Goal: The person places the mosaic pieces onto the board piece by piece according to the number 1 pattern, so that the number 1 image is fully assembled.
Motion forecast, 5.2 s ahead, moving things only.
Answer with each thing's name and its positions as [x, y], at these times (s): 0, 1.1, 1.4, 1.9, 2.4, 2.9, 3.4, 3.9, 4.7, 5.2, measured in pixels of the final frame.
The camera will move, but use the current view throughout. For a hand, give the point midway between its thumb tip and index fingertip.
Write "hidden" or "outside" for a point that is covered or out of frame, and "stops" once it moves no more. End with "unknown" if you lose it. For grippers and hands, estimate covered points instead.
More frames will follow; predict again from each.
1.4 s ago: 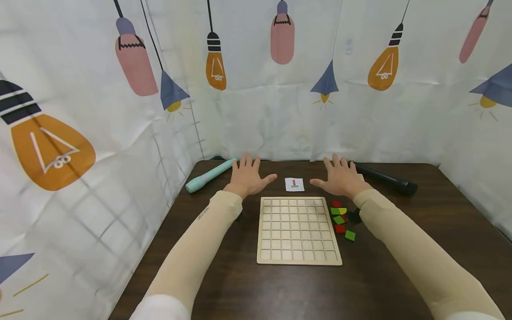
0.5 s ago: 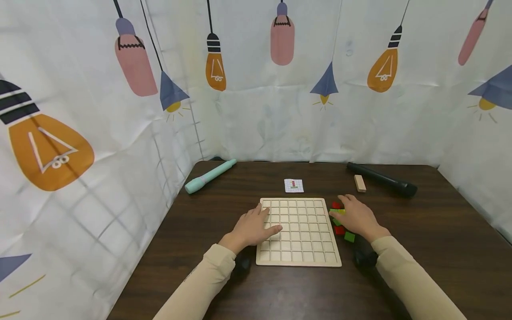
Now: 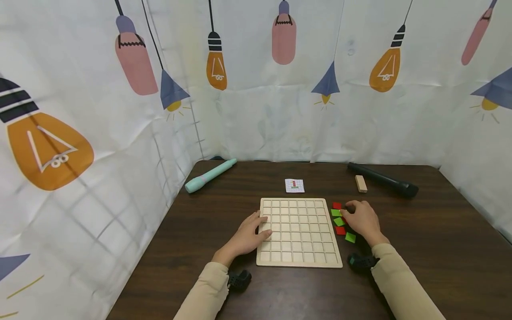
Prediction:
yellow square mosaic tile: hidden [343, 212] [345, 211] [344, 208] [346, 208] [347, 208] [347, 206] [332, 202] [296, 205] [285, 209]
right hand: [339, 209] [341, 211] [342, 211] [342, 209] [341, 210] [345, 210] [346, 209] [328, 205] [290, 208] [279, 211]

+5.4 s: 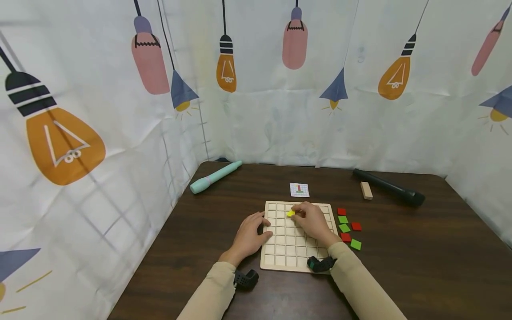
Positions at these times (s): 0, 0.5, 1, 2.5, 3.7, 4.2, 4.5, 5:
right hand: [284, 215] [284, 216] [283, 215] [328, 211] [352, 227] [351, 227] [350, 227] [351, 221]

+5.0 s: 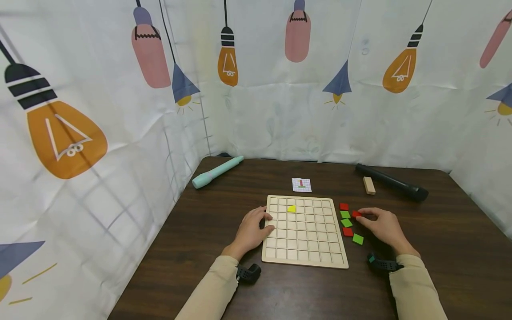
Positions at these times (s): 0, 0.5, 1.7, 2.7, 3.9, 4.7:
red square mosaic tile: [356, 214] [344, 209] [309, 204] [302, 208] stops
right hand: [353, 216] [338, 212] [302, 208] [295, 210] [294, 211] [308, 204]

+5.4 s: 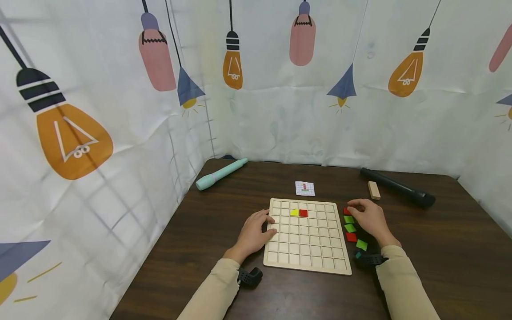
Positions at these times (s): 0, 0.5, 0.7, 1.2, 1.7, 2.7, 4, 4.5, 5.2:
red square mosaic tile: [347, 212] [347, 210] [348, 209] [349, 208] [350, 208] [328, 207] [305, 218] stops
right hand: [344, 208] [344, 211] [345, 211] [345, 210] [347, 211] [321, 210] [297, 221] stops

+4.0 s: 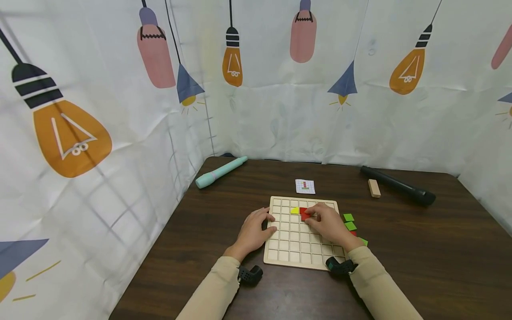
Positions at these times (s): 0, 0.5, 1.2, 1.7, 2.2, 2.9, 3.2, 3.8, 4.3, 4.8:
right hand: [298, 219] [298, 220] [297, 221] [297, 221] [297, 221] [315, 222] [327, 220] [349, 222] [347, 234] [346, 236]

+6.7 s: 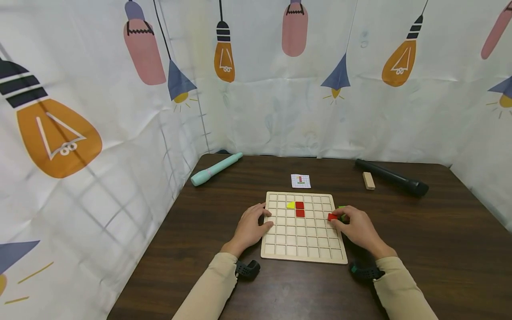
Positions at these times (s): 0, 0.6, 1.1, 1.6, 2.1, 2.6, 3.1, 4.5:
red square mosaic tile: [332, 217] [323, 218] [310, 221] [305, 219] [301, 220] stops
right hand: [326, 220] [316, 222] [302, 225] [298, 222] [294, 223] [293, 223] [293, 224] [335, 209]

